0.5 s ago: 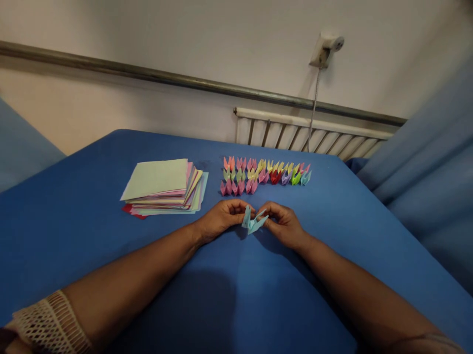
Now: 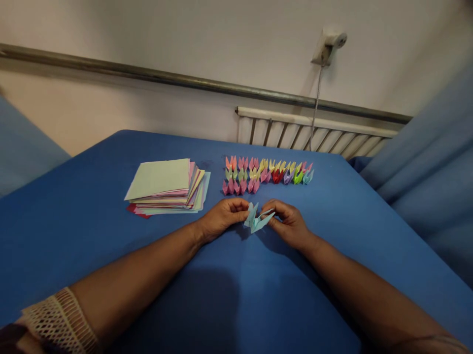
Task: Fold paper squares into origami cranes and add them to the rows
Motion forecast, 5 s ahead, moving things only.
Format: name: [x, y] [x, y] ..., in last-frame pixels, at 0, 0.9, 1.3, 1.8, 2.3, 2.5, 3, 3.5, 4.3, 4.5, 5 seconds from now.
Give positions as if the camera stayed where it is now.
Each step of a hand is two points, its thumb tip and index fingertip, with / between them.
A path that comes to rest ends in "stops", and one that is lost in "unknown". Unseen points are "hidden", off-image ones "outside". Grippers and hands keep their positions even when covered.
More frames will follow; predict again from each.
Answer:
light blue origami crane: [256, 221] [252, 227] [247, 226] [269, 190] [267, 187] stops
left hand: [254, 216]/[253, 213] [251, 212]/[251, 213] [250, 205]/[253, 209] [249, 203]/[249, 199] [249, 205]/[250, 202] [249, 205]/[250, 203] [249, 206]/[250, 203] [249, 205]/[250, 203] [248, 206]/[250, 204] [250, 209]/[251, 207] [252, 215]/[256, 214]
right hand: [263, 218]/[262, 220] [260, 226]/[258, 227] [258, 225]/[256, 225] [277, 189]/[275, 189] [275, 187]/[273, 188] [274, 186]/[272, 187] [270, 189]/[269, 190] [271, 190]/[269, 191] [270, 193]/[269, 189] [273, 193]/[272, 189] [259, 213]/[258, 214]

